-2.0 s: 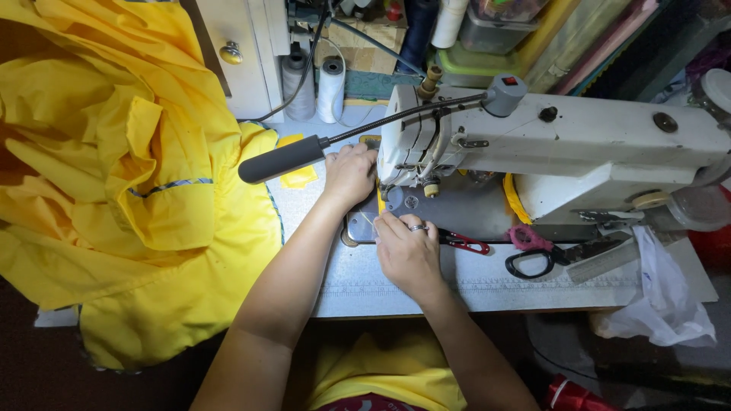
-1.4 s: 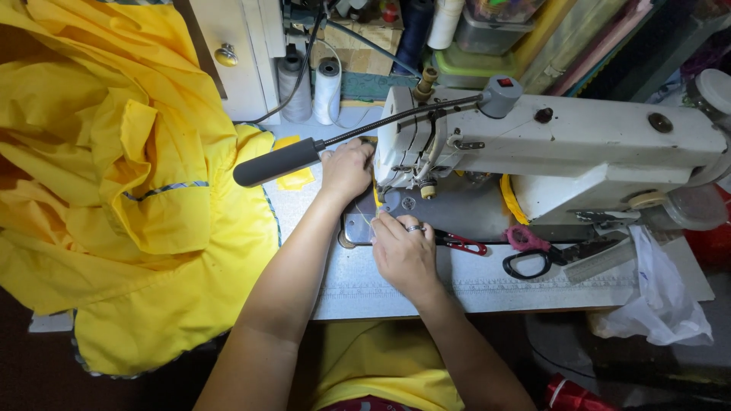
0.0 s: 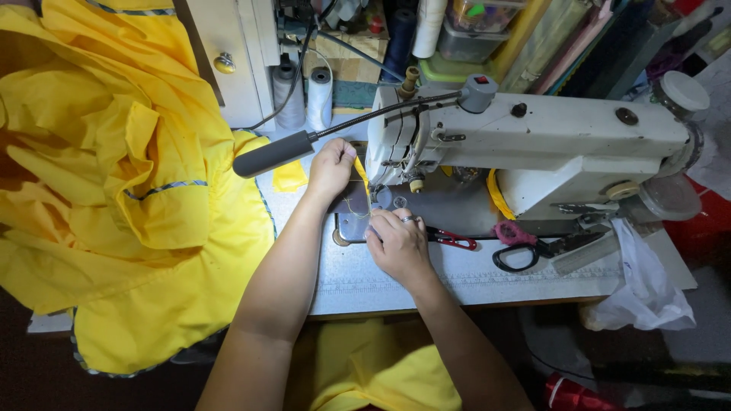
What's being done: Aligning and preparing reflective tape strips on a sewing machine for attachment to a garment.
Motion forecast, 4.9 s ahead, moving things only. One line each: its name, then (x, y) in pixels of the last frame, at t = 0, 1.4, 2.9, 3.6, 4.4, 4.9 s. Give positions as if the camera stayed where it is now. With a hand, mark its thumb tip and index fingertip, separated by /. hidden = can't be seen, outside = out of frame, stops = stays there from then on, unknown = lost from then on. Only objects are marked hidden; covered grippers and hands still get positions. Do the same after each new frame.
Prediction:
narrow stitched yellow fabric strip: (361, 171) (343, 186) (315, 186) (323, 189) (336, 185) (338, 182)
red thread snips: (452, 239) hidden hidden (377, 222) (369, 205) (354, 213)
left hand: (350, 148)/(351, 153) (327, 172)/(330, 176) (296, 159)/(294, 155) (315, 173)/(308, 160) (335, 180)/(328, 162) (345, 187)/(342, 168)
right hand: (369, 233)/(373, 227) (481, 219)/(483, 212) (697, 146)/(693, 136) (371, 236)/(370, 210) (368, 214)/(375, 204) (361, 212)/(365, 211)

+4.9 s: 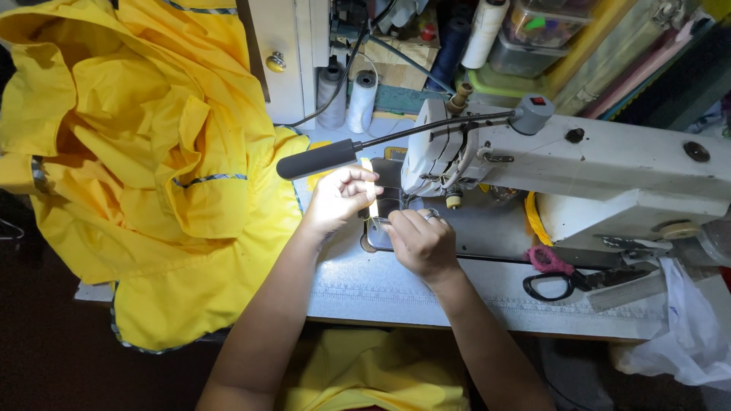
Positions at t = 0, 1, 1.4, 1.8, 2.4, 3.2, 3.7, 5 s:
narrow stitched yellow fabric strip: (370, 188) (372, 190) (363, 187) (345, 181) (349, 181) (363, 191) (369, 189) (381, 194)
red thread snips: (383, 221) (384, 225) (395, 228) (366, 240) (398, 286) (601, 303) (727, 314) (494, 235)
left hand: (376, 194)/(375, 176) (378, 201)/(376, 176) (367, 186)/(363, 168) (342, 172)/(339, 162) (342, 178)/(339, 175) (362, 188)/(361, 177) (368, 191)/(368, 178) (389, 243)/(380, 180)
right hand: (390, 222)/(393, 221) (398, 220)/(396, 225) (389, 234)/(397, 220) (363, 248)/(363, 227) (390, 286)/(390, 262) (706, 310)/(709, 312) outside (404, 205)/(409, 207)

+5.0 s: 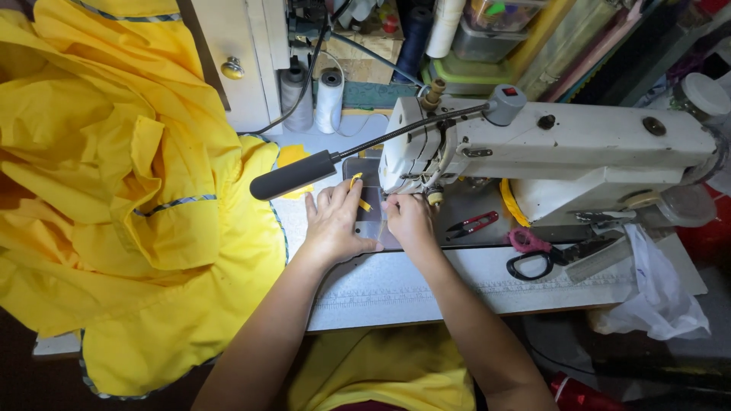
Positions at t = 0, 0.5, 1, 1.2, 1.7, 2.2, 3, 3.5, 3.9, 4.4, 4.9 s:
narrow stitched yellow fabric strip: (361, 199) (352, 196) (345, 186) (354, 181) (353, 190) (363, 212) (514, 203) hidden hidden hidden hidden
small rectangular yellow fabric piece: (295, 159) (295, 159) (295, 159) (295, 159) (295, 159) (295, 159) (295, 159) (300, 182) (301, 184) (302, 184) (299, 191)
left hand: (376, 248)/(358, 184) (370, 225)/(351, 179) (350, 197)/(354, 189) (361, 204)/(359, 189) (358, 202)/(363, 192) (364, 197)/(356, 190) (257, 159)/(255, 150) (296, 190)/(293, 179) (296, 195)/(293, 182) (292, 193)/(294, 190) (284, 194)/(281, 184)
right hand: (385, 205)/(389, 206) (395, 243)/(402, 248) (407, 228)/(392, 216) (401, 231)/(388, 217) (419, 202)/(417, 202) (368, 225)/(371, 230) (511, 218)/(520, 218) (430, 250)/(433, 232) (433, 247)/(440, 231) (348, 231)/(342, 223) (309, 189)/(306, 181)

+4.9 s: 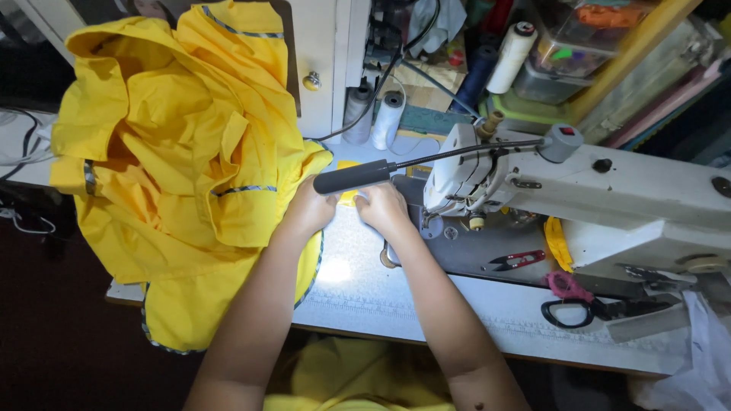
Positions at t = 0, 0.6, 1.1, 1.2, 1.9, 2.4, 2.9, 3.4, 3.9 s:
bunch of narrow yellow fabric strips: (557, 243) (557, 243) (557, 243) (557, 243) (557, 243) (543, 233) (507, 248) (513, 237) (511, 244)
small rectangular yellow fabric piece: (347, 198) (347, 200) (350, 201) (351, 201) (380, 240) stops
left hand: (335, 198)/(333, 188) (334, 205)/(338, 186) (341, 195)/(342, 181) (344, 188)/(345, 177) (373, 228)/(377, 209) (380, 231)/(385, 219) (376, 228)/(382, 215) stops
right hand: (357, 198)/(354, 190) (355, 197)/(354, 192) (361, 186)/(357, 176) (361, 182)/(358, 171) (396, 252)/(394, 239) (544, 262)/(537, 254) (517, 253)/(521, 247) (529, 239)/(534, 242) (525, 246)/(533, 241)

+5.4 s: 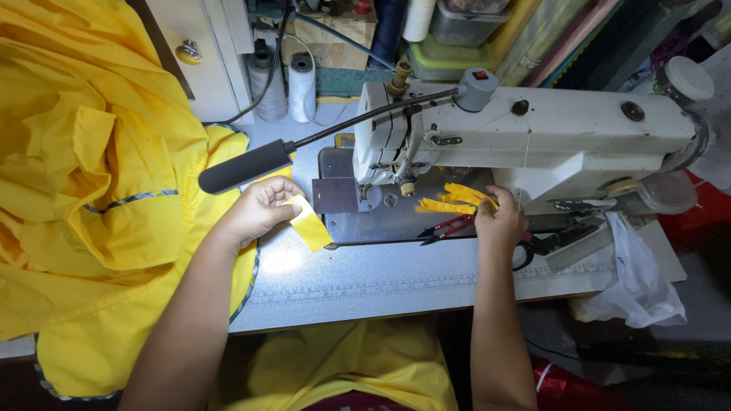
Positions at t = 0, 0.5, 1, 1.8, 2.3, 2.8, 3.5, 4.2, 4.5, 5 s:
bunch of narrow yellow fabric strips: (459, 200) (460, 199) (459, 197) (453, 197) (453, 191) (462, 188) (479, 195) stops
small rectangular yellow fabric piece: (310, 225) (308, 224) (309, 224) (308, 224) (307, 224) (308, 224) (323, 215) (355, 227) (362, 228) (355, 228)
left hand: (301, 211)/(304, 197) (300, 211)/(304, 197) (301, 212)/(304, 198) (300, 211)/(303, 198) (299, 211)/(302, 196) (299, 210)/(302, 196) (319, 206)/(318, 192) (344, 209)/(349, 206) stops
right hand: (485, 203)/(487, 193) (486, 201)/(489, 191) (488, 202)/(488, 192) (466, 209)/(469, 201) (455, 208)/(452, 199) (473, 210)/(468, 198) (368, 231)/(368, 209) (367, 221)/(364, 213) (360, 210)/(360, 208) (355, 218)/(357, 210)

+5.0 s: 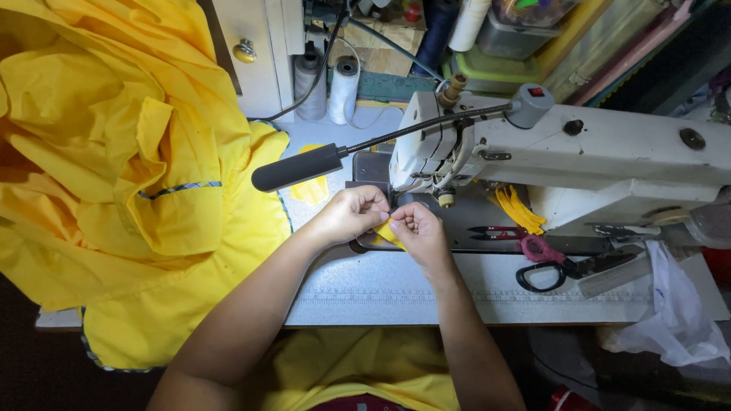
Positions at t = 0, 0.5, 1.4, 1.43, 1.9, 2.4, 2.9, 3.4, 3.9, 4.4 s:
left hand: (383, 216)/(386, 211) (384, 206)/(387, 206) (383, 232)/(388, 224) (385, 231)/(388, 224) (388, 224)/(383, 224) (384, 222)/(382, 217) (385, 221)/(390, 222) (378, 221)/(388, 221) (381, 216)/(386, 215) (376, 214)/(382, 213)
right hand: (390, 222)/(392, 215) (403, 214)/(400, 207) (398, 220)/(397, 217) (398, 220)/(397, 217) (396, 220)/(395, 216) (396, 220)/(395, 216) (398, 221)/(396, 216) (393, 228)/(395, 225) stops

